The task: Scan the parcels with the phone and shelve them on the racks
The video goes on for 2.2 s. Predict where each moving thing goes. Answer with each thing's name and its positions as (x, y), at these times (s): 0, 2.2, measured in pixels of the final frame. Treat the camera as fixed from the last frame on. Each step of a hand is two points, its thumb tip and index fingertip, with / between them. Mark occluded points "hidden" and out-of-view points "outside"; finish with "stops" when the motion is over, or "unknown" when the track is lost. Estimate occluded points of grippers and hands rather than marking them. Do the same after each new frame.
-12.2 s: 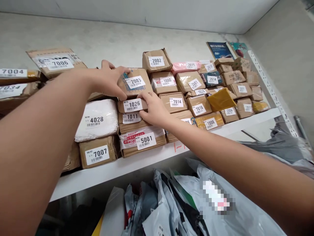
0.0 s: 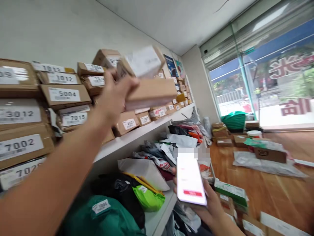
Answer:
smartphone: (190, 177) outside
right hand: (205, 180)/(184, 171) outside

